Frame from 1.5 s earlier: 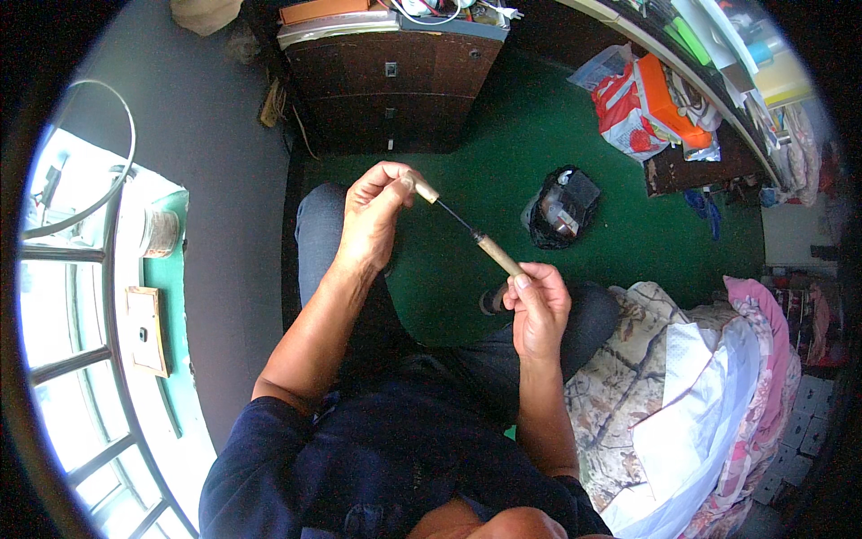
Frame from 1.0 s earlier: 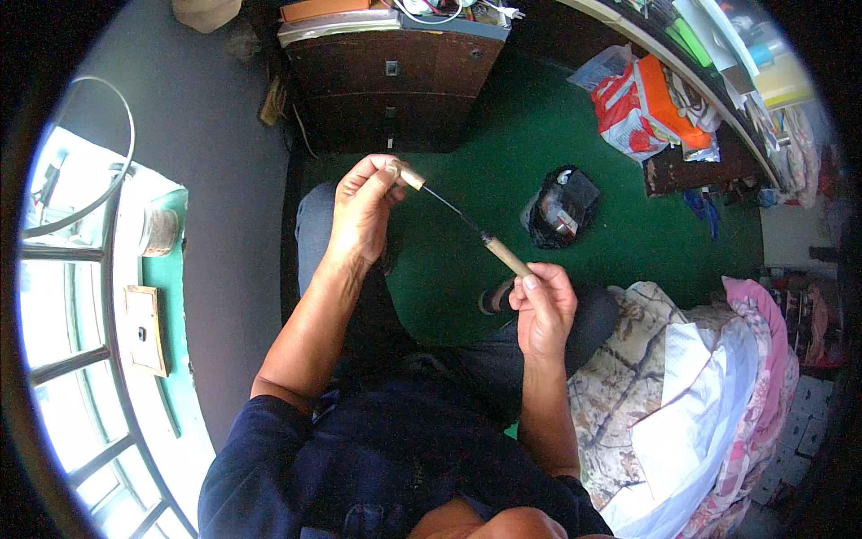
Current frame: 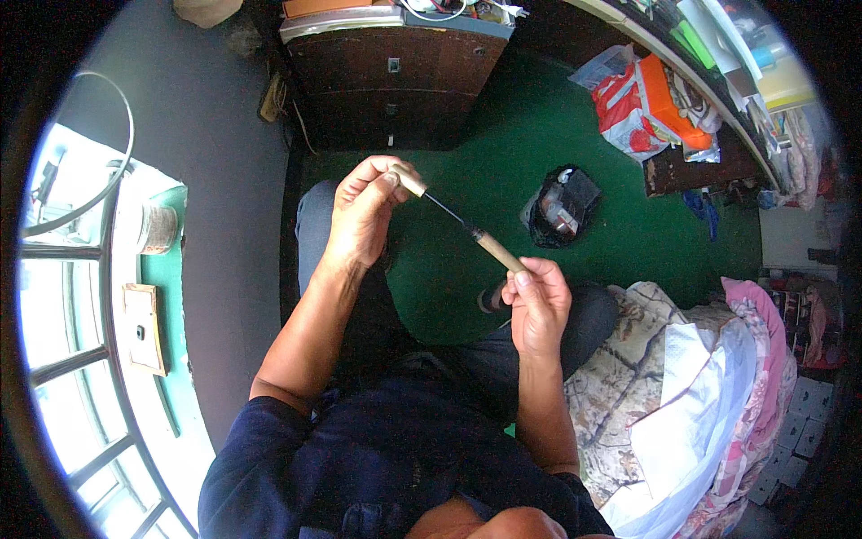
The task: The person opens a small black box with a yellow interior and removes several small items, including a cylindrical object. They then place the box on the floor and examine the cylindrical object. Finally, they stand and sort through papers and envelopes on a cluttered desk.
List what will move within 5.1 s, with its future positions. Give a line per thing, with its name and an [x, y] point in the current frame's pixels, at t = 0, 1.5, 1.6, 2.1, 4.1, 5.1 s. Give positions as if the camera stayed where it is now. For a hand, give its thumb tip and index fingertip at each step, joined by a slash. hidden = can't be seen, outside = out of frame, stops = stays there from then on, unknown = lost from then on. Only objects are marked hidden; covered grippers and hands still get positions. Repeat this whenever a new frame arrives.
tan cylindrical tube: [501, 253] [552, 255] [553, 255] [546, 248] [478, 237] [466, 245]
tan cap with thin dark rod: [412, 185] [412, 198] [412, 200] [415, 205] [438, 215] [436, 210]
left hand: [390, 175]/[403, 171] [386, 191]/[398, 179] [389, 195]/[400, 184] [389, 201]/[402, 188] [423, 216]/[430, 209] [423, 202]/[432, 199]
right hand: [520, 273]/[521, 260] [562, 256]/[554, 242] [562, 254]/[554, 241] [558, 240]/[543, 228] [503, 243]/[491, 237] [494, 250]/[472, 275]

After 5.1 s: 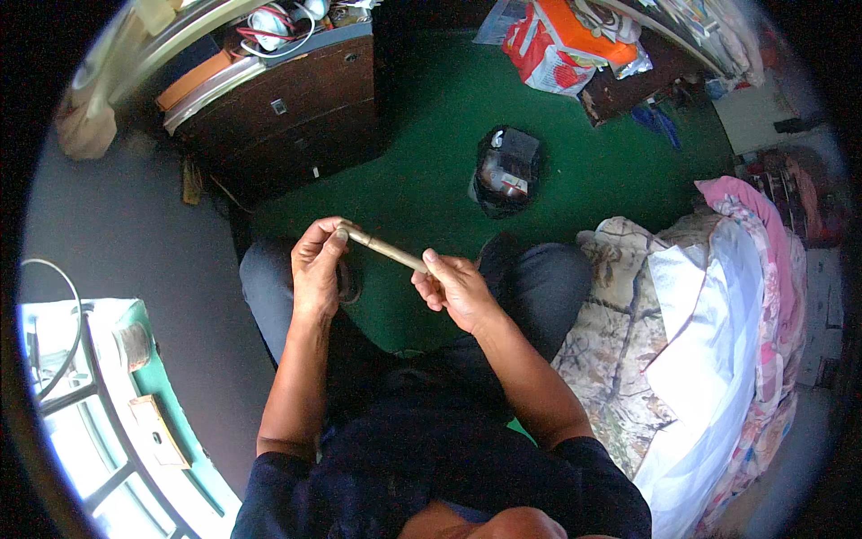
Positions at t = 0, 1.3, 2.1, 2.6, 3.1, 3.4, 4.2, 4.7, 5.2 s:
tan cylindrical tube: [400, 256] [483, 214] [492, 159] hidden hidden hidden hidden hidden hidden
tan cap with thin dark rod: [357, 234] hidden [502, 148] hidden hidden hidden hidden hidden hidden
left hand: [342, 232]/[350, 225] [345, 227]/[350, 216] [353, 236]/[353, 224] [382, 233]/[378, 221] [400, 226]/[392, 216] [383, 229]/[377, 221] [163, 360]/[145, 363] [134, 338]/[116, 345] [135, 345]/[114, 355]
right hand: [429, 250]/[418, 282] [475, 220]/[476, 222] [481, 166]/[485, 166] [475, 166]/[481, 171] [512, 140]/[516, 140] [507, 125]/[508, 127] [465, 173]/[470, 171] [468, 175]/[472, 173] [461, 179]/[465, 177]

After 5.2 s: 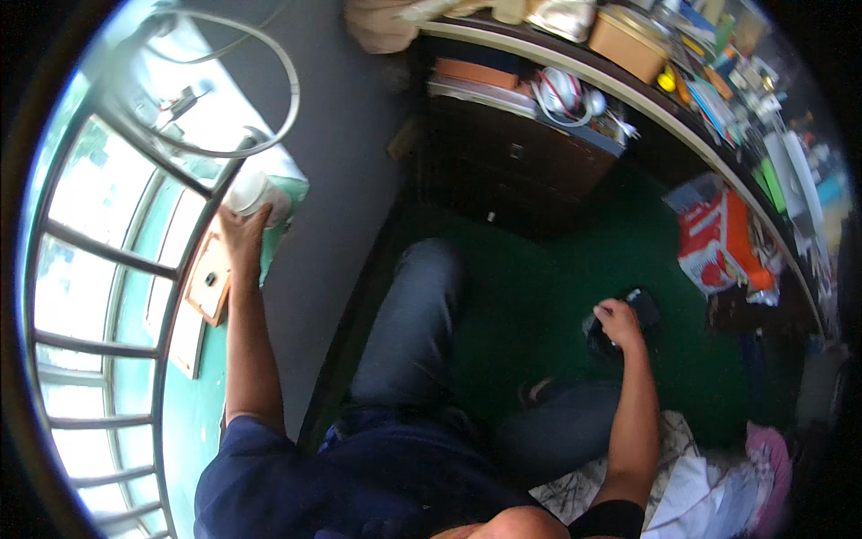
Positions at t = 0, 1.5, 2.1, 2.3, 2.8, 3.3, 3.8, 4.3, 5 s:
left hand: [266, 204]/[237, 190] [474, 245]/[485, 229] [488, 245]/[492, 228] [484, 243]/[489, 229] [488, 246]/[491, 233] [493, 246]/[495, 235] [488, 245]/[491, 234] [492, 245]/[492, 235] [483, 242]/[483, 232]
right hand: [596, 309]/[598, 309] [590, 317]/[596, 317] [590, 321]/[594, 322] [588, 324]/[594, 325] [588, 325]/[593, 329] [614, 304]/[619, 315] [638, 314]/[651, 310] [688, 275]/[704, 269] [731, 167]/[737, 162]

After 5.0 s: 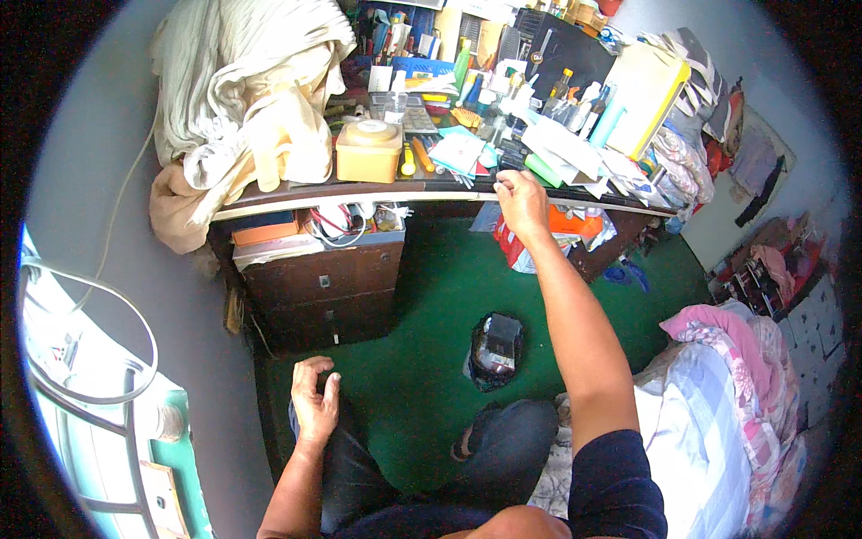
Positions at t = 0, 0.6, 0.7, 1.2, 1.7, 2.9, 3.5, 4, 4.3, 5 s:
stack of white and blue paper slips: [458, 150] [458, 150] [458, 150] [460, 153] [467, 147] [400, 377] [394, 362] [515, 345] [620, 273] [596, 140]
left hand: [335, 375]/[329, 369] [333, 376]/[328, 368] [334, 376]/[328, 368] [333, 377]/[328, 368] [331, 377]/[325, 369] [349, 371]/[409, 364] [401, 374]/[402, 370] [506, 376]/[495, 349] [601, 293]/[604, 271] [564, 154]/[572, 143]
right hand: [496, 187]/[499, 178] [498, 183]/[503, 176] [499, 183]/[504, 171] [459, 178]/[467, 152] [481, 154]/[479, 146] [430, 410]/[428, 392] [416, 397]/[416, 379] [516, 355]/[523, 332] [607, 277]/[600, 275] [587, 145]/[586, 148]

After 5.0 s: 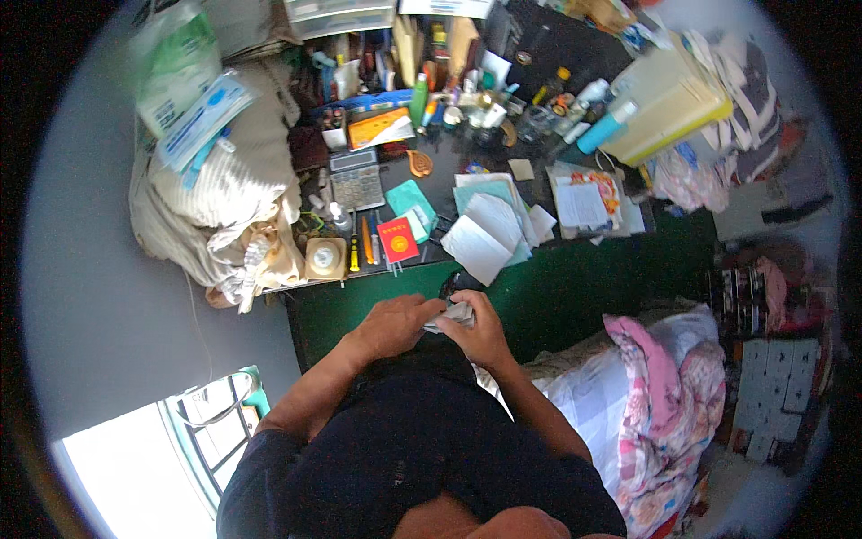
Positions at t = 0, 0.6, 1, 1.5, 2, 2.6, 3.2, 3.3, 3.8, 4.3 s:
stack of white and blue paper slips: [450, 315] [397, 240] [498, 169] [434, 120] [349, 64] [340, 102] [346, 103] [346, 103] [345, 97] [324, 91]
left hand: [422, 325]/[438, 307] [411, 300]/[419, 271] [420, 235]/[420, 230] [406, 218]/[403, 211] [398, 215]/[398, 216] [379, 230]/[381, 229] [386, 230]/[387, 231] [385, 232]/[387, 233] [384, 238]/[385, 238] [389, 253]/[387, 252]
right hand: [439, 322]/[455, 301] [461, 259]/[462, 258] [479, 232]/[476, 218] [454, 201]/[450, 191] [428, 138]/[427, 133] [409, 129]/[408, 129] [413, 132]/[419, 136] [414, 131]/[417, 134] [414, 126]/[414, 127] [423, 157]/[424, 160]

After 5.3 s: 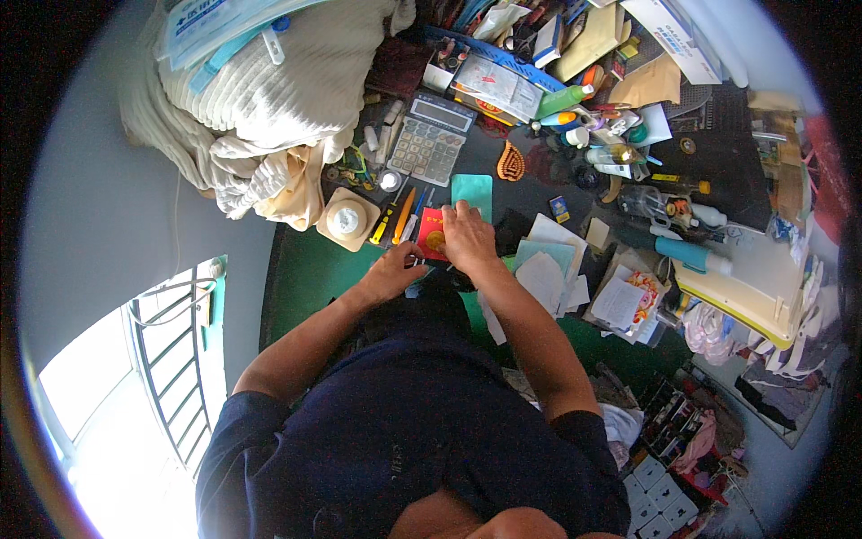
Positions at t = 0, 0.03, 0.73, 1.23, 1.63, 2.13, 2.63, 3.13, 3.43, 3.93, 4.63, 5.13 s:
red booklet with gold emblem: [434, 234] [434, 233] [462, 203] [502, 87] stops
pale green paper note: [461, 219] [461, 219] [461, 219] [461, 219] [461, 219] [455, 206] [491, 177] [492, 81] stops
left hand: [424, 270]/[418, 257] [424, 269]/[418, 256] [432, 267]/[426, 257] [429, 268]/[426, 259] [429, 268]/[426, 259] [433, 275]/[427, 262] [433, 270]/[427, 258] [430, 270]/[424, 260] [435, 269]/[430, 259] [468, 246]/[462, 232] [458, 257]/[453, 240] [455, 277]/[455, 263]
right hand: [451, 229]/[453, 216] [449, 227]/[451, 215] [480, 201]/[486, 193] [526, 110]/[529, 109] [480, 182]/[489, 175] [463, 219]/[483, 190] [499, 180]/[505, 176] [516, 122]/[518, 120] [495, 186]/[507, 182] [478, 201]/[498, 191] [504, 174]/[508, 177] [598, 231]/[597, 227]

